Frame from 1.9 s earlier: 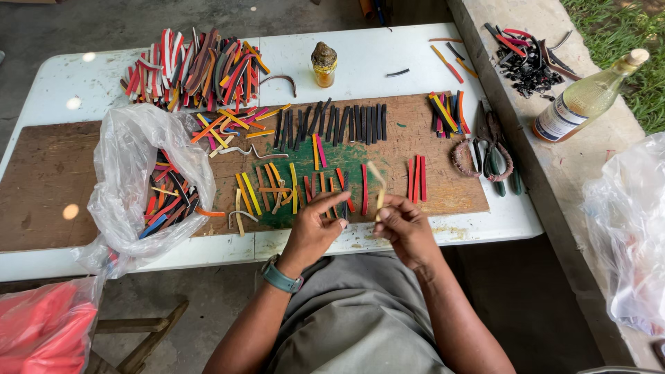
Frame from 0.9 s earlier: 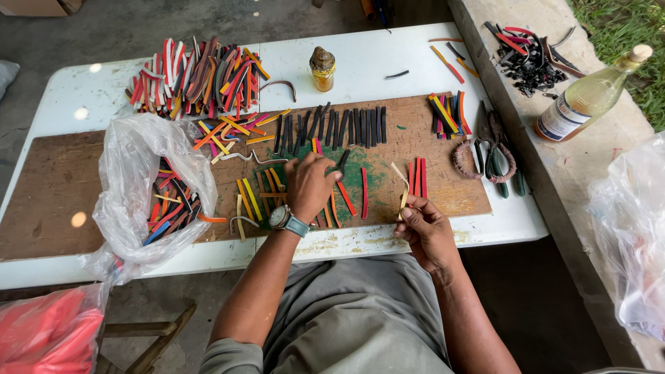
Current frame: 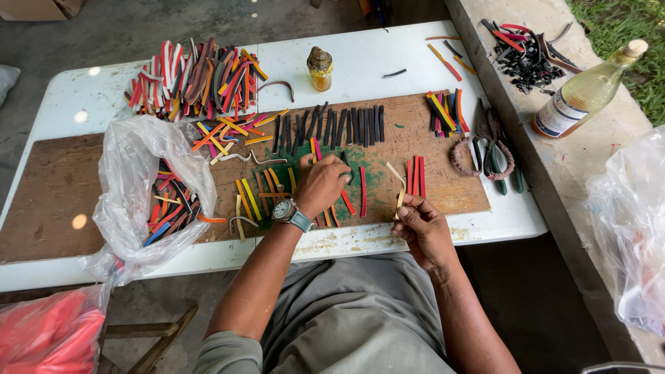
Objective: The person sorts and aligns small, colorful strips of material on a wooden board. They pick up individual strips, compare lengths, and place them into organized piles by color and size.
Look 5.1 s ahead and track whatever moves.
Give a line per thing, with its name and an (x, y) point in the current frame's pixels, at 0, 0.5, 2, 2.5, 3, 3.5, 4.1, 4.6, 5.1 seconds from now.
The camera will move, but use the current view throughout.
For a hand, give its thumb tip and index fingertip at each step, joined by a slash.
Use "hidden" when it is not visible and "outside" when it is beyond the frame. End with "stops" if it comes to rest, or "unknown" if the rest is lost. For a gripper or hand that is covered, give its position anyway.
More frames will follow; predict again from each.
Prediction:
cream strip: (402, 190) (401, 191) (368, 203) (398, 191) (398, 191) (402, 190) (373, 200) (370, 205) (375, 200)
black strip: (345, 163) (346, 175) (331, 167) (331, 167) (347, 181) (342, 159) (349, 214) (349, 215) (347, 208)
red strip: (347, 201) (347, 201) hidden (342, 186) (345, 213) stops
left hand: (345, 179)/(347, 175) (352, 182)/(341, 157) (362, 194)/(352, 191) (345, 196)/(336, 172) (342, 181)/(341, 170) (335, 167)/(332, 171) (348, 229)/(352, 202) (356, 232)/(356, 199) (350, 223)/(342, 195)
right hand: (403, 210)/(400, 199) (403, 209)/(399, 198) (375, 227)/(367, 216) (401, 211)/(394, 201) (399, 212)/(394, 202) (405, 211)/(399, 200) (376, 225)/(370, 211) (373, 233)/(370, 211) (378, 227)/(377, 209)

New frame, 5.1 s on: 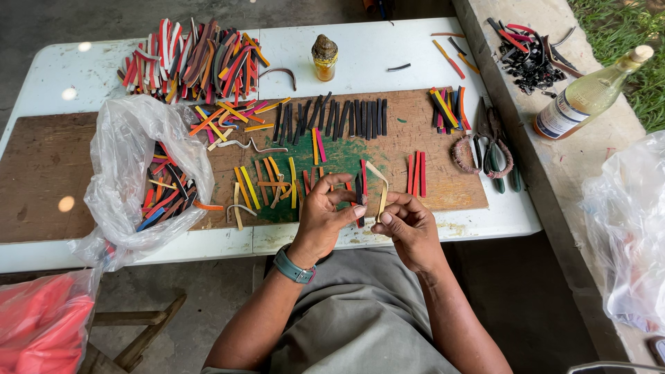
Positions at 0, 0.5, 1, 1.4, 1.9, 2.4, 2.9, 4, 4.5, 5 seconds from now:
cream strip: (384, 188) (385, 188) (396, 181) (377, 186) (375, 180) (381, 162) (376, 186) (370, 182) (371, 189) (368, 193)
black strip: (359, 193) (359, 189) (358, 217) (356, 232) (357, 229) (368, 200) (359, 177) (365, 192) (366, 191) (363, 201)
left hand: (361, 210)/(353, 181) (375, 213)/(363, 198) (360, 215)/(361, 217) (362, 225)/(361, 228) (357, 223)/(361, 226) (364, 220)/(366, 214) (361, 213)/(366, 188) (364, 211)/(360, 178) (363, 204)/(351, 181) (363, 201)/(354, 171)
right hand: (387, 215)/(385, 198) (389, 216)/(386, 199) (396, 208)/(393, 191) (374, 213)/(373, 194) (373, 203)/(369, 188) (378, 189)/(379, 172) (375, 213)/(376, 190) (374, 212)/(381, 188) stops

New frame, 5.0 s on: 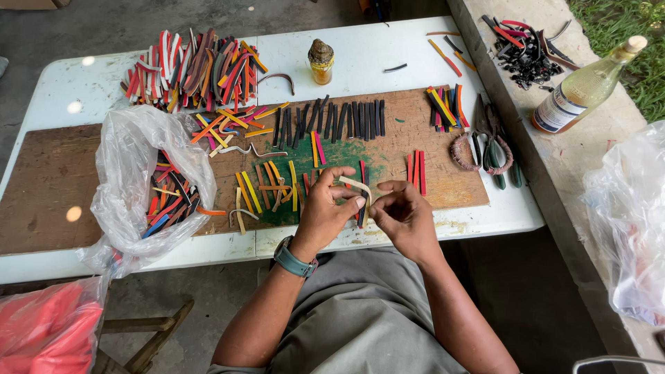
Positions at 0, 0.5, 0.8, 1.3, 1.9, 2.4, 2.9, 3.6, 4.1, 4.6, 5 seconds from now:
right hand: (373, 210)/(381, 188) (378, 201)/(390, 183) (375, 202)/(386, 184) (377, 201)/(386, 188) (375, 202)/(387, 191) (373, 202)/(385, 193) (375, 199)/(381, 183) (383, 190)/(383, 185) (378, 192)/(381, 187) stops

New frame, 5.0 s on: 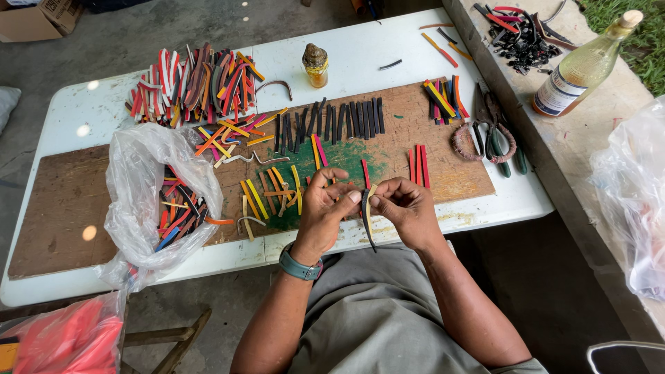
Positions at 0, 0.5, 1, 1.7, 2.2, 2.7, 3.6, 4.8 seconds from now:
cream strip: (369, 208) (365, 214) (372, 221) (371, 216) (369, 208) (409, 139) (435, 104) (435, 104)
black strip: (366, 218) (360, 220) (367, 225) (369, 220) (366, 214) (406, 140) hidden hidden
left hand: (355, 196)/(346, 176) (360, 198)/(349, 177) (362, 203)/(355, 179) (364, 202)/(353, 186) (366, 202)/(352, 184) (365, 205)/(351, 184) (293, 206)/(289, 200) (321, 196)/(307, 176)
right hand: (375, 200)/(377, 196) (375, 200)/(373, 199) (373, 203)/(374, 203) (372, 201)/(373, 199) (374, 208)/(375, 202) (415, 142)/(414, 135) (412, 124)/(408, 123) (364, 152)/(364, 135)

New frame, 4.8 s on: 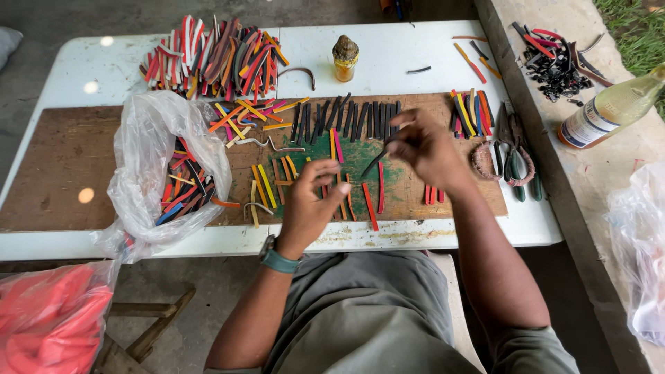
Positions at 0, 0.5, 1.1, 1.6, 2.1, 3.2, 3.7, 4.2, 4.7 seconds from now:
black strip: (375, 162) (334, 199) (326, 195) (367, 189) (378, 184) (377, 184) (369, 185) (368, 190) (372, 201)
orange strip: (349, 197) (349, 197) (349, 197) (381, 175) (383, 181) (382, 185) (380, 186) (374, 189) (376, 202)
left hand: (346, 186)/(335, 164) (338, 201)/(326, 187) (326, 191)/(326, 184) (365, 201)/(371, 175) (375, 204)/(383, 165) (373, 211)/(382, 173) (368, 199)/(369, 166) (367, 202)/(369, 170) (368, 206)/(375, 182)
right hand: (394, 148)/(396, 131) (343, 185)/(342, 171) (366, 179)/(360, 176) (383, 200)/(379, 182) (386, 208)/(383, 186) (380, 217)/(385, 190) (380, 207)/(381, 196) (378, 211)/(379, 202) (381, 208)/(379, 202)

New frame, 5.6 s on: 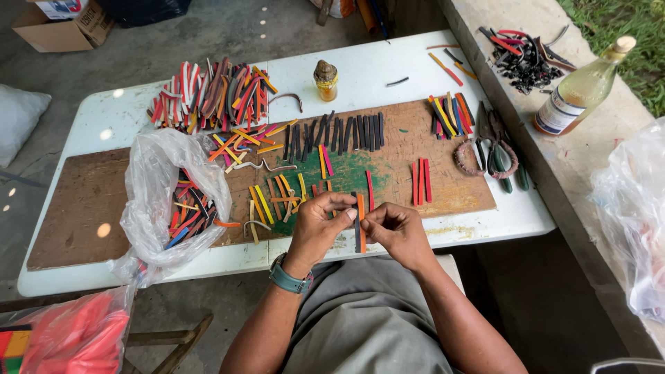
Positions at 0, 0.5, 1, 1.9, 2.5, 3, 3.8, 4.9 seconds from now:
black strip: (357, 223) (359, 225) (360, 230) (356, 238) (358, 242) (369, 229) (369, 216) (452, 115)
orange strip: (363, 223) (365, 226) (365, 230) (361, 239) (363, 242) (374, 229) (374, 216) (459, 114)
left hand: (354, 212)/(356, 201) (355, 212)/(345, 188) (358, 217)/(348, 192) (355, 213)/(348, 194) (356, 216)/(348, 193) (365, 209)/(353, 189) (369, 221)/(358, 206) (307, 207)/(304, 200)
right hand: (366, 222)/(366, 223) (369, 215)/(369, 215) (369, 216)/(370, 213) (370, 214)/(368, 214) (370, 216)/(368, 219) (378, 215)/(376, 215) (378, 213)/(378, 213) (475, 116)/(469, 112)

